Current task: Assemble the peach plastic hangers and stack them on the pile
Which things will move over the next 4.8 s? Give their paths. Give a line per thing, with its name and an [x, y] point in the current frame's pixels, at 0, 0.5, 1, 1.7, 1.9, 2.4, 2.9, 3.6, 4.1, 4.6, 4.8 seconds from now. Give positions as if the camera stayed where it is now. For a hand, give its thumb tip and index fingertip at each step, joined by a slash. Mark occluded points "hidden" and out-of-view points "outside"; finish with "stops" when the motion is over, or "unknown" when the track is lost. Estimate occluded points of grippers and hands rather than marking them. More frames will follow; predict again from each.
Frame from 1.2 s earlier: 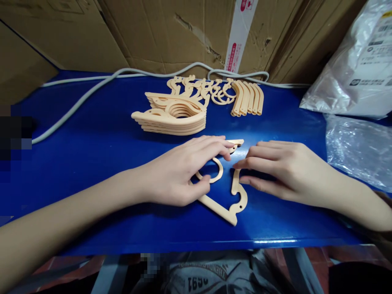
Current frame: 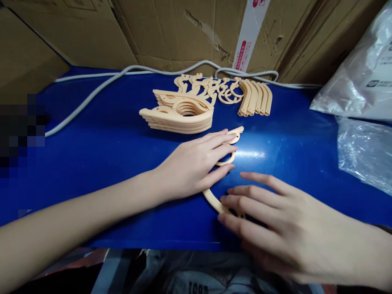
peach folding hanger: [211, 167] [220, 159] [226, 154] [230, 154] [233, 155] [231, 156] [231, 157] [229, 159] [228, 161] [227, 161] [235, 169]
small peach hanger clip: hidden hidden [247, 151] [252, 165] [254, 165] [256, 167] [257, 170] [253, 170] [249, 162] [249, 163] hidden
small peach hanger clip: hidden hidden hidden hidden hidden hidden hidden [211, 82] [208, 90] [236, 128] [258, 159]
left hand: [233, 163]/[236, 151] [234, 182]/[243, 145] [235, 173]/[244, 148] [232, 180]/[248, 162] [239, 187]/[252, 160] [238, 183]/[256, 168] [240, 189]/[255, 170] [239, 186]/[246, 138] [238, 182]/[252, 139] [244, 182]/[232, 134] [220, 160]/[235, 142]
right hand: [243, 237]/[219, 220] [252, 168]/[245, 168] [248, 158]/[239, 132] [250, 138]/[240, 122] [240, 112]/[235, 109] [210, 98]/[216, 93] [212, 90]/[214, 89] [216, 73]/[218, 80] [205, 85]/[207, 88] unknown

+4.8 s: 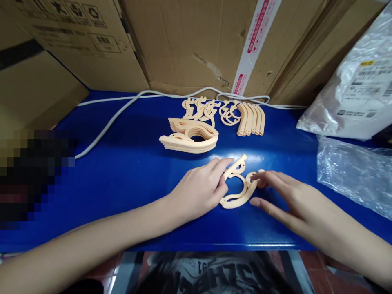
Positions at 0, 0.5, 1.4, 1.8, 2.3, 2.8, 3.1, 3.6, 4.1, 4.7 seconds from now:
peach folding hanger: [234, 185] [236, 194] [239, 174] [234, 152] [189, 129] [191, 131] stops
left hand: [222, 177]/[234, 162] [237, 209]/[241, 172] [246, 202]/[241, 156] [227, 167]/[235, 127] [190, 140]/[191, 111] [193, 142]/[195, 114] [192, 142]/[196, 116] [194, 144]/[197, 116] [187, 151]/[188, 112] [187, 153]/[186, 102]
right hand: [251, 201]/[245, 183] [250, 197]/[233, 167] [251, 176]/[250, 179] [277, 140]/[258, 157] [242, 174]/[234, 157] stops

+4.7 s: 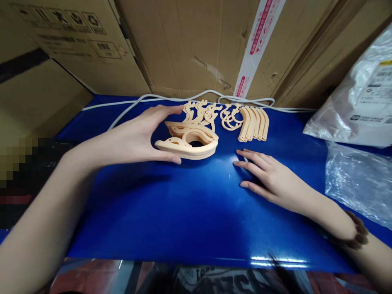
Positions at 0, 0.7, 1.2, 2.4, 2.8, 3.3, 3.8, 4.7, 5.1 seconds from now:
peach hanger hook: hidden [229, 123] [229, 123] [229, 123] [229, 123] [229, 123] [225, 125] [237, 168] [241, 178]
left hand: [184, 160]/[184, 108] [245, 205]/[256, 189] [238, 200]/[244, 187] [239, 198]/[240, 178] [239, 198]/[241, 179] [239, 198]/[241, 180] [238, 198]/[242, 179] [235, 186]/[235, 184] [235, 184]/[243, 173]
right hand: [242, 183]/[234, 164] [243, 182]/[235, 164] [243, 180]/[235, 162] [257, 154]/[251, 137] [255, 150]/[251, 138] [236, 130]/[234, 127] [227, 127]/[229, 130] [240, 183]/[245, 189] [246, 171]/[253, 173]

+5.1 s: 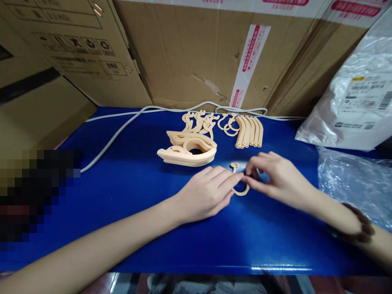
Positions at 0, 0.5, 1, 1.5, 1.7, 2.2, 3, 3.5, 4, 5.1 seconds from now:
peach hanger hook: [239, 183] [238, 182] [238, 182] [238, 187] [239, 188] [242, 190] [246, 187] [250, 175] [270, 167] [265, 162]
peach hanger arm: hidden hidden [259, 138] [255, 142] [255, 142] [263, 147] [254, 170] [245, 192] [241, 188] [274, 208]
peach hanger arm: hidden hidden [262, 140] [258, 141] [259, 141] [267, 147] [255, 167] [244, 186] [238, 181] [227, 194]
left hand: [233, 189]/[241, 178] [236, 195]/[239, 189] [237, 198]/[244, 188] [236, 195]/[235, 195] [237, 196]/[236, 196] [241, 201]/[242, 201] [245, 206]/[247, 206] [240, 201]/[250, 197] [230, 187]/[228, 182] [244, 193]/[236, 189]
right hand: [243, 176]/[250, 177] [238, 127]/[248, 119] [247, 127]/[255, 116] [246, 132]/[253, 123] [246, 133]/[254, 122] [254, 142]/[257, 127] [249, 180]/[235, 169] [255, 173]/[248, 171] [255, 167]/[251, 169] [251, 171]/[249, 169]

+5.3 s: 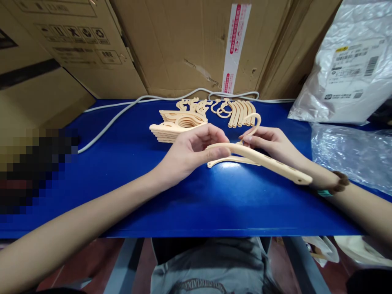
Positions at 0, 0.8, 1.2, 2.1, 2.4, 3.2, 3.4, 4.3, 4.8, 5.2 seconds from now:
peach hanger hook: [254, 125] [249, 132] [252, 135] [248, 136] [251, 137] [252, 142] [257, 139] [227, 122] [224, 121] [228, 125]
peach hanger arm: [260, 158] [205, 171] [210, 171] [209, 169] [210, 170] [210, 171] [211, 169] [203, 167] [204, 166] [206, 173]
peach hanger arm: [235, 159] [235, 159] [235, 159] [235, 159] [235, 159] [235, 159] [235, 159] [245, 147] [246, 149] [258, 159]
left hand: [238, 151]/[225, 146] [229, 161]/[222, 168] [225, 164]/[222, 168] [234, 165]/[233, 153] [232, 164]/[230, 151] [231, 167]/[229, 156] [230, 165]/[230, 154] [231, 150]/[224, 155] [228, 144]/[224, 154] [232, 146]/[232, 153]
right hand: [242, 139]/[241, 143] [240, 140]/[241, 144] [245, 144]/[247, 131] [244, 149]/[240, 125] [246, 147]/[244, 123] [242, 155]/[236, 130] [244, 153]/[239, 124] [237, 152]/[236, 152] [243, 152]/[238, 155] [239, 166]/[252, 166]

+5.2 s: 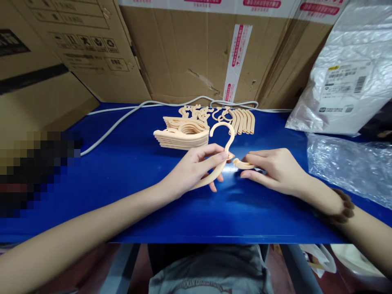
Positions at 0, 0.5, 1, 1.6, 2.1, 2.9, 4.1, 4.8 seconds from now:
peach hanger hook: [229, 134] [232, 140] [234, 144] [232, 144] [232, 144] [232, 144] [232, 146] [236, 154]
peach hanger arm: [207, 180] [206, 185] [209, 187] [205, 189] [206, 187] [208, 185] [200, 177] [225, 184]
peach hanger arm: [257, 167] [257, 169] [258, 168] [257, 171] [256, 174] [256, 175] [240, 147] [240, 148]
left hand: [232, 154]/[232, 161] [233, 158]/[236, 160] [234, 163]/[238, 166] [233, 166]/[235, 165] [233, 166]/[235, 166] [232, 168]/[233, 168] [233, 178]/[229, 170] [232, 183]/[233, 181]
right hand: [239, 173]/[251, 173] [238, 170]/[247, 171] [240, 172]/[244, 169] [240, 174]/[242, 170] [239, 177]/[241, 177] [236, 176]/[248, 183] [240, 167]/[235, 163] [247, 160]/[241, 162]

